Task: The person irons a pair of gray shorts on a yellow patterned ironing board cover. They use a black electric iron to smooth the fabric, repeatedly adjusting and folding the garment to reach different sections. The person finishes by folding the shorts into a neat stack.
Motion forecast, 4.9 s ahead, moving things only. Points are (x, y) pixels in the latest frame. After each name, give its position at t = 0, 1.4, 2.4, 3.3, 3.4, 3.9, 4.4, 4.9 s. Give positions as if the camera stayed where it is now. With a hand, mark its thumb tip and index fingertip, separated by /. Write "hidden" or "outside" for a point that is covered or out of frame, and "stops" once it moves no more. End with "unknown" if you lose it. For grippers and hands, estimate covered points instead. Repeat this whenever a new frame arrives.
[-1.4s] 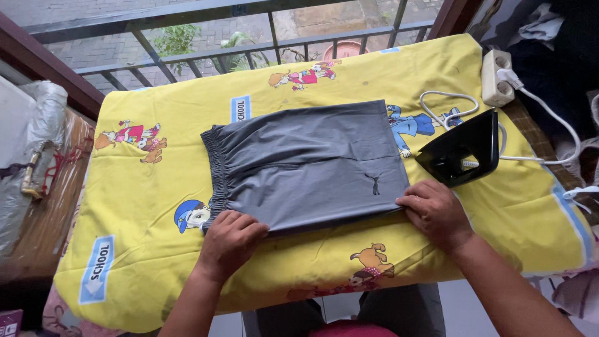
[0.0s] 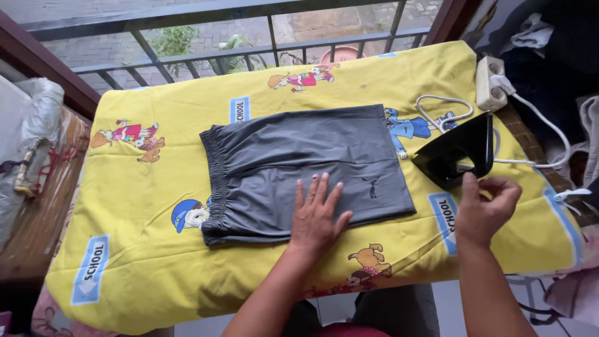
black electric iron: (459, 154) (388, 177) (391, 183) (362, 188) (360, 182) (351, 180) (344, 196) (312, 183)
left hand: (351, 214)/(341, 184) (374, 210)/(346, 172) (372, 210)/(348, 171) (342, 217)/(314, 183) (343, 217)/(311, 182) (345, 218)/(307, 180) (318, 215)/(285, 184) (310, 223)/(271, 193)
right hand: (473, 175)/(489, 184) (375, 151)/(399, 149) (374, 161)/(396, 160) (344, 188)/(357, 170) (341, 176)/(355, 159) (332, 177)/(349, 159) (323, 194)/(341, 177) (285, 182)/(306, 169)

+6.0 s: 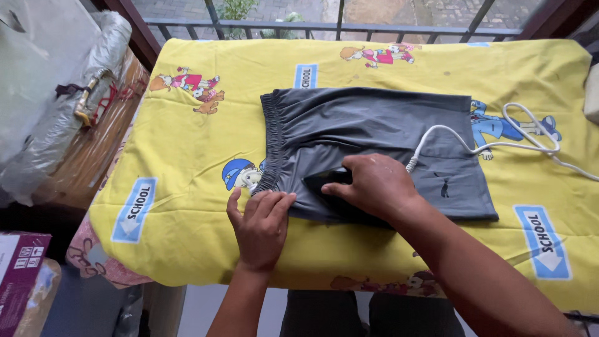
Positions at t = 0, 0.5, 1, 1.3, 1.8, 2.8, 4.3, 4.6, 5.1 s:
black electric iron: (354, 191) (336, 190) (324, 192) (319, 197) (312, 193) (298, 171) (315, 114) (322, 113) (326, 109)
left hand: (288, 203)/(295, 195) (273, 202)/(279, 204) (261, 205)/(268, 197) (259, 205)/(264, 199) (274, 200)/(263, 201) (272, 204)/(263, 191) (318, 173)/(292, 145) (318, 172)/(292, 145) (311, 125)/(283, 96)
right hand: (325, 190)/(347, 178) (310, 191)/(332, 178) (297, 187)/(323, 180) (289, 198)/(315, 189) (286, 193)/(309, 182) (273, 174)/(292, 158) (292, 115)/(304, 100) (298, 110)/(314, 98) (300, 106)/(317, 97)

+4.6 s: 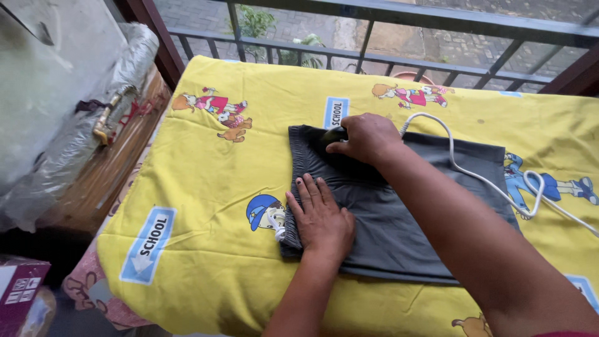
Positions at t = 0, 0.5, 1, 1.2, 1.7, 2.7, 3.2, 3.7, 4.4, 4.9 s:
black electric iron: (356, 153) (360, 149) (355, 145) (354, 144) (377, 150) (400, 157) (428, 160) (439, 159) (386, 138) (443, 162)
left hand: (346, 213)/(320, 181) (341, 163)/(314, 130) (344, 170)/(325, 141) (344, 169)/(327, 140) (357, 167)/(333, 146) (356, 168)/(332, 146) (364, 169)/(332, 146) (375, 173)/(340, 145) stops
right hand: (331, 148)/(347, 136) (333, 143)/(350, 135) (333, 132)/(354, 124) (332, 132)/(350, 123) (352, 135)/(372, 127) (376, 147)/(398, 139) (403, 147)/(422, 139) (415, 155)/(433, 143) (362, 130)/(382, 119) (420, 158)/(437, 146)

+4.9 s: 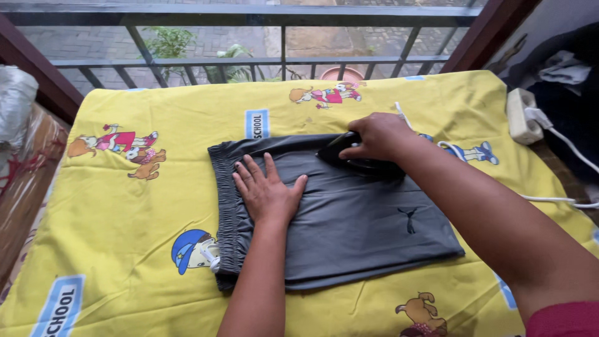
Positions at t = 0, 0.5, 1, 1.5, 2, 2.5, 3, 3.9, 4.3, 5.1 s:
black electric iron: (363, 154) (392, 152) (402, 166) (411, 159) (422, 163) (427, 167) (422, 160) (433, 214) (442, 228) (487, 224)
left hand: (305, 181)/(266, 156) (306, 178)/(266, 157) (305, 179)/(266, 157) (304, 179)/(266, 157) (304, 179)/(266, 158) (303, 179)/(266, 159) (304, 179)/(267, 159) (303, 178)/(293, 151) (422, 267)/(424, 251) (392, 204)/(394, 204)
right hand: (341, 155)/(356, 140) (369, 146)/(384, 136) (382, 161)/(396, 150) (389, 138)/(412, 133) (401, 137)/(426, 134) (408, 152)/(426, 146) (405, 137)/(425, 134) (419, 183)/(440, 183) (429, 198)/(451, 194) (480, 193)/(495, 195)

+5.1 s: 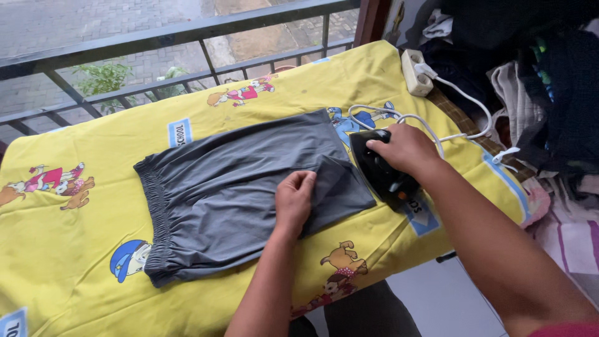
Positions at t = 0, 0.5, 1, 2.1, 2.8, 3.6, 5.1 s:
black electric iron: (386, 168) (357, 190) (346, 171) (353, 178) (331, 178) (314, 195) (255, 232)
left hand: (312, 174)/(315, 174) (281, 167)/(287, 167) (282, 166)/(287, 168) (329, 230)/(314, 201) (295, 226)/(278, 204) (288, 240)/(259, 220) (184, 280)/(187, 277)
right hand: (370, 143)/(388, 143) (338, 172)/(355, 166) (322, 142)/(341, 141) (332, 173)/(345, 160) (314, 181)/(321, 167) (293, 203)/(306, 186) (236, 246)/(252, 224)

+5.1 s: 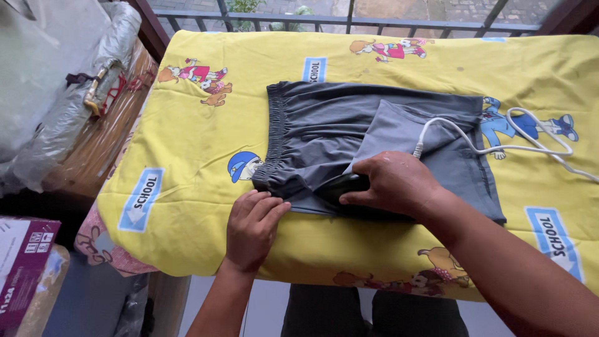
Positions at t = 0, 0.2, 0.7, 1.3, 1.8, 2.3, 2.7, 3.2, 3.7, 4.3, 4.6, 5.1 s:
black electric iron: (367, 195) (353, 194) (338, 201) (316, 200) (416, 203) (455, 202) (469, 185) (477, 180) (479, 172) (469, 160) (476, 157) (466, 150)
left hand: (287, 207)/(289, 205) (285, 208)/(286, 210) (273, 209)/(279, 212) (260, 205)/(273, 193) (375, 193)/(391, 170) (414, 215)/(411, 170) (415, 215)/(411, 178) (418, 203)/(421, 176) (385, 126)/(381, 118) (417, 134)/(393, 123) (413, 131)/(409, 124) (398, 133)/(387, 131)
right hand: (345, 199)/(365, 185) (330, 198)/(348, 184) (317, 210)/(331, 195) (296, 211)/(310, 194) (383, 199)/(400, 186) (432, 182)/(462, 180) (457, 155)/(487, 153) (469, 150)/(498, 149) (476, 134)/(481, 125) (469, 122)/(476, 116) (475, 120)/(485, 114) (464, 114)/(472, 110)

